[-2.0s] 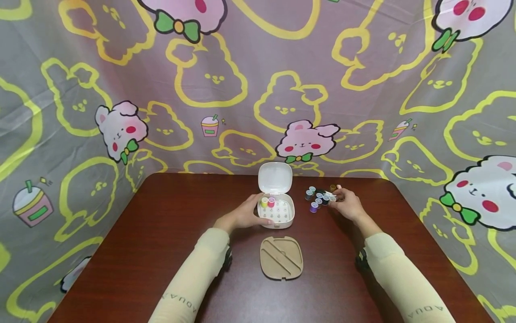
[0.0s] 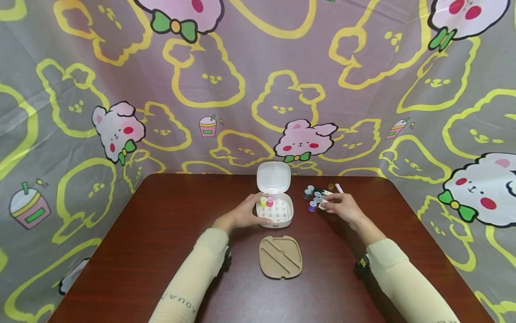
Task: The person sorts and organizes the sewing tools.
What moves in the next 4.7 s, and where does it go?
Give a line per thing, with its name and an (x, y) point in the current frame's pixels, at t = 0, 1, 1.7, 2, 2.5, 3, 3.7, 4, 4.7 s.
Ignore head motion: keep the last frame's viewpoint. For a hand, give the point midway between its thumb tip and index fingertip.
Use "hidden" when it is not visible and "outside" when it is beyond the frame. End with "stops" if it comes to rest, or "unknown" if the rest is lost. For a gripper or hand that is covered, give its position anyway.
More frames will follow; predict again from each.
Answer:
white thread spool: (323, 205) (314, 201) (310, 197) (307, 195) (304, 193) (300, 192) (293, 191) (291, 191) (286, 191)
right hand: (322, 203) (314, 200) (309, 195) (306, 194) (303, 192) (298, 191) (291, 191) (289, 191) (285, 190)

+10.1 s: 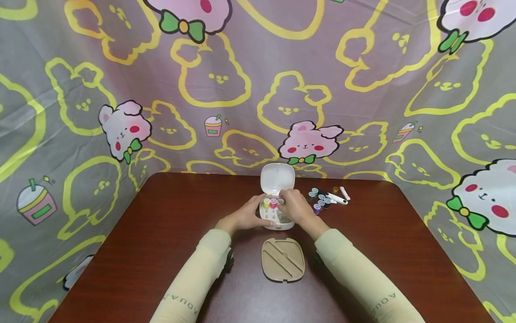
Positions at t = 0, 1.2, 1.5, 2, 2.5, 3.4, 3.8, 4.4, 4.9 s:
right hand: (278, 203) (286, 203) (289, 204) (296, 204) (303, 204) (318, 203) (324, 203) (327, 201) (328, 200)

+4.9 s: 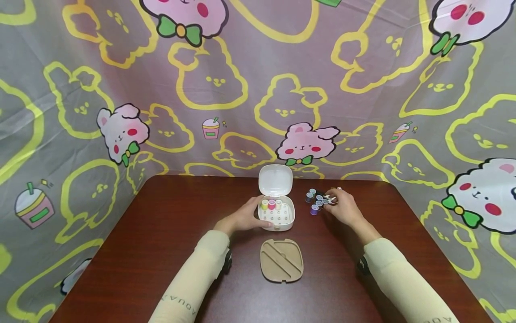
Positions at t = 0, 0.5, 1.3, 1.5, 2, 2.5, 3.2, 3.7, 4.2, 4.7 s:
black thread spool: (325, 203) (325, 203) (325, 204) (325, 204) (323, 205) (325, 207) (325, 206) (321, 204) (316, 202) (312, 200)
right hand: (326, 200) (326, 200) (324, 204) (323, 204) (322, 207) (323, 208) (322, 206) (320, 204) (315, 201) (312, 201)

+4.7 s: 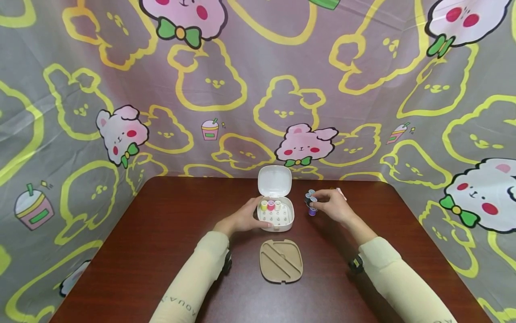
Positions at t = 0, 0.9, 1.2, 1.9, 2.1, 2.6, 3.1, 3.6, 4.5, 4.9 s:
black thread spool: (311, 201) (307, 199) (304, 198) (301, 197) (299, 197) (297, 197) (295, 198) (293, 198) (288, 199) (288, 199)
right hand: (311, 202) (305, 200) (303, 199) (299, 198) (298, 198) (295, 198) (294, 198) (292, 198) (287, 199) (286, 199)

